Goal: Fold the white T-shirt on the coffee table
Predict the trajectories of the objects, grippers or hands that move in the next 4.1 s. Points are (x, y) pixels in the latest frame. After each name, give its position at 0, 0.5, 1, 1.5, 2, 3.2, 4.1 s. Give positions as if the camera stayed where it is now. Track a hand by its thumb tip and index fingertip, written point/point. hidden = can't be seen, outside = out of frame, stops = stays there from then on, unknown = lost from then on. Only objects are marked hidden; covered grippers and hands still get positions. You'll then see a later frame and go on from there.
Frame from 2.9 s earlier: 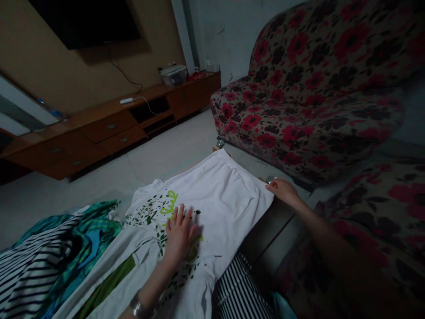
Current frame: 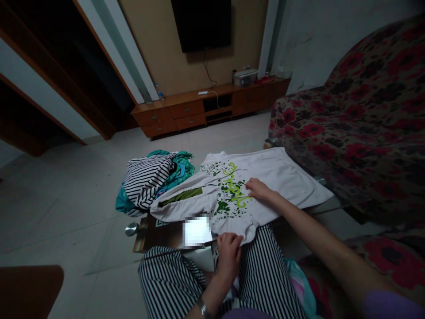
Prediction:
white hooded T-shirt with green print: (240, 186) (244, 187) (243, 189) (242, 195) (240, 194) (240, 179) (241, 182)
left hand: (237, 247)/(244, 238) (232, 256)/(242, 246) (206, 216)/(213, 213) (218, 254)/(230, 245) (220, 241)/(228, 233) (204, 166)/(204, 170) (216, 160)/(215, 163)
right hand: (250, 191)/(250, 189) (257, 206)/(253, 203) (253, 227)/(249, 228) (319, 214)/(309, 201) (330, 212)/(321, 205) (303, 150)/(302, 153) (292, 159)/(292, 160)

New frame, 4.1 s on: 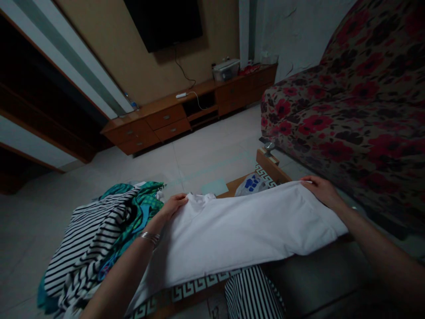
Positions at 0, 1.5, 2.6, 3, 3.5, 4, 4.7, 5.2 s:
white hooded T-shirt with green print: (229, 232) (229, 233) (233, 228) (234, 224) (233, 224) (236, 225) (235, 250) (231, 287)
left hand: (190, 200)/(191, 201) (191, 200)/(186, 198) (189, 194)/(189, 190) (219, 210)/(220, 198) (225, 213)/(221, 197) (244, 231)/(239, 212) outside outside
right hand: (302, 183)/(301, 181) (211, 207)/(212, 204) (215, 187)/(211, 182) (281, 192)/(273, 188) (281, 189)/(280, 179) (286, 199)/(283, 188) (213, 293)/(204, 280) (233, 316)/(232, 314)

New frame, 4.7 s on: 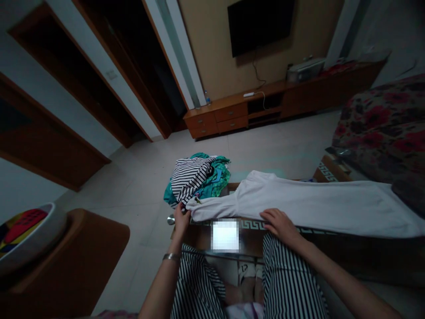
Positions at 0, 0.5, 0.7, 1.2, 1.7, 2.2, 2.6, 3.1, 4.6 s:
white hooded T-shirt with green print: (292, 204) (289, 216) (285, 220) (278, 224) (277, 224) (275, 226) (278, 226) stops
left hand: (189, 211)/(185, 202) (189, 246)/(187, 245) (187, 250)/(188, 237) (195, 248)/(199, 243) (201, 267)/(203, 262) unknown
right hand: (268, 223)/(261, 215) (281, 239)/(279, 239) (233, 240)/(233, 237) (209, 249)/(210, 246) (219, 269)/(223, 264) (216, 247)/(218, 248) (235, 226)/(233, 227) (228, 228)/(227, 229) (227, 228)/(224, 220)

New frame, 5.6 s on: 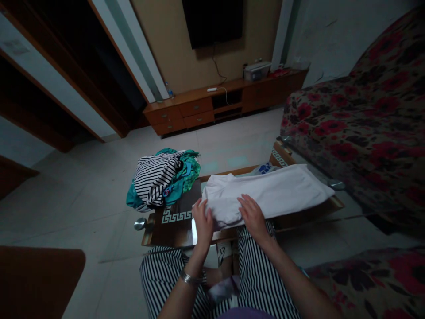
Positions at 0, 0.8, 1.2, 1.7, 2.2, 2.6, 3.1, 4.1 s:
white hooded T-shirt with green print: (262, 195) (231, 207) (232, 208) (234, 209) (233, 208) (235, 210) (237, 209) (229, 209)
left hand: (209, 210)/(207, 202) (173, 219)/(175, 216) (181, 200)/(182, 196) (181, 203)/(178, 201) (182, 202)/(183, 199) (176, 206)/(182, 202) (198, 215)/(201, 203) (219, 205)/(216, 195)
right hand: (242, 209)/(238, 200) (218, 215)/(215, 206) (296, 192)/(299, 188) (204, 185)/(208, 181) (206, 190)/(204, 187) (214, 195)/(209, 197) (206, 203)/(206, 205) (290, 201)/(293, 200)

